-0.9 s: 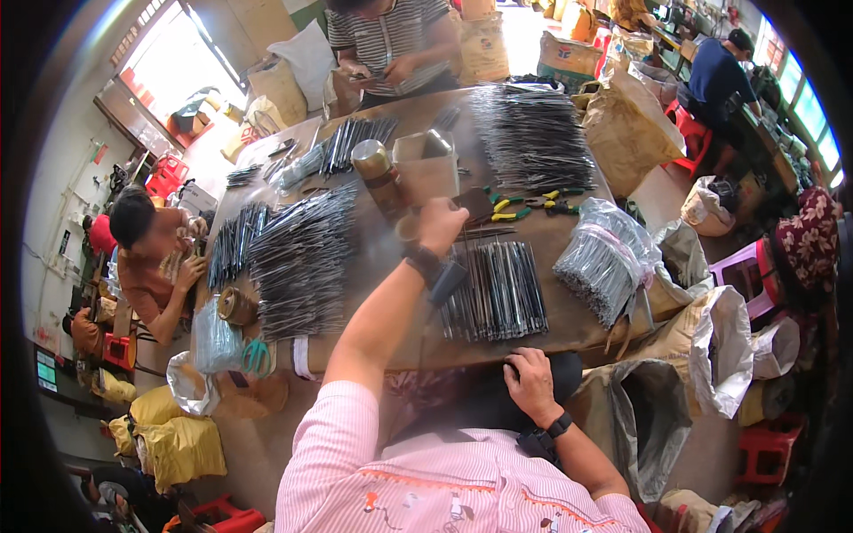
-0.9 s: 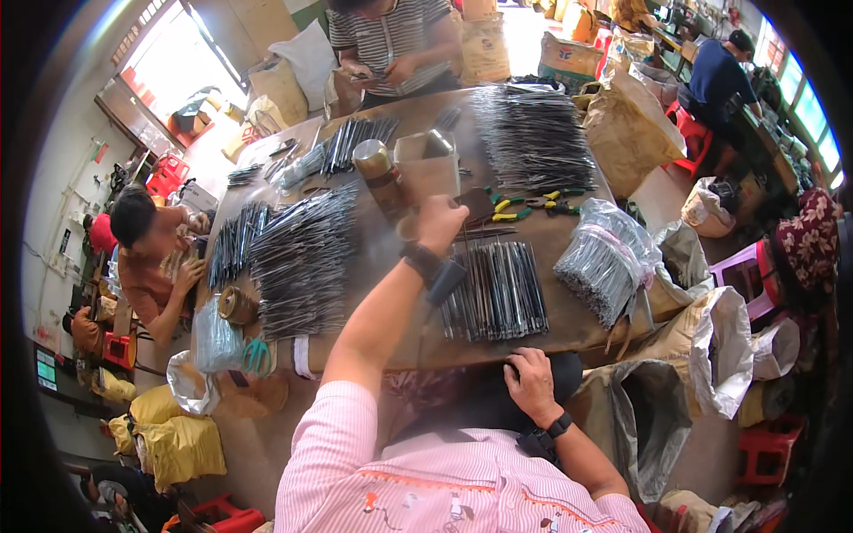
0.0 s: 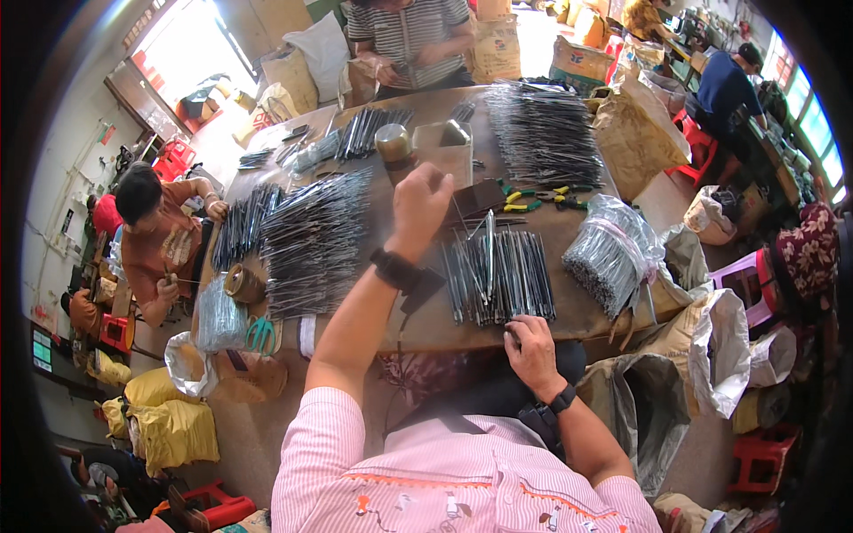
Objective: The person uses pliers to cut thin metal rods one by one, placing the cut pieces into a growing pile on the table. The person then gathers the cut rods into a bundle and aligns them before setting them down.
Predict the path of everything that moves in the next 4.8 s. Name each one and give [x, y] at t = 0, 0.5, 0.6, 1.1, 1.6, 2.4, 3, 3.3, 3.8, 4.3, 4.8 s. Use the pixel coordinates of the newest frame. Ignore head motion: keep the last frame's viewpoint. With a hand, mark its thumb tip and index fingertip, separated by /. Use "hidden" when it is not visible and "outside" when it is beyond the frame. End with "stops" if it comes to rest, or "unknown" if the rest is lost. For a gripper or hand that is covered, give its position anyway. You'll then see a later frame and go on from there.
thin metal rod piece: [457, 205] [417, 206] [411, 218] [436, 269] hidden hidden hidden hidden hidden hidden hidden
left hand: [449, 176]/[438, 183] [385, 193]/[378, 203] [373, 202]/[367, 215] [423, 243]/[410, 254] [471, 228]/[485, 214] [471, 246]/[482, 244] [464, 238]/[477, 223] [465, 239]/[483, 223] [467, 240]/[480, 230] [455, 242]/[465, 234] [465, 237]/[478, 225]
right hand: [509, 336]/[510, 327] [502, 338]/[503, 331] [502, 335]/[504, 329] [502, 337]/[502, 332] [489, 351]/[492, 348] [490, 340]/[489, 340] [491, 347]/[492, 343] stops

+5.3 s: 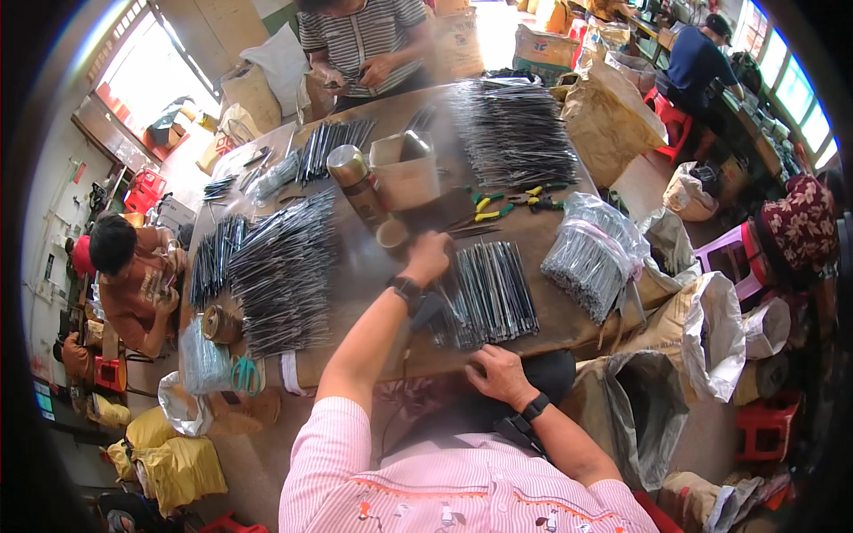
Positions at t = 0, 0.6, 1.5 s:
left hand: [440, 253]/[449, 245] [438, 253]/[445, 246] [436, 308]/[439, 279]

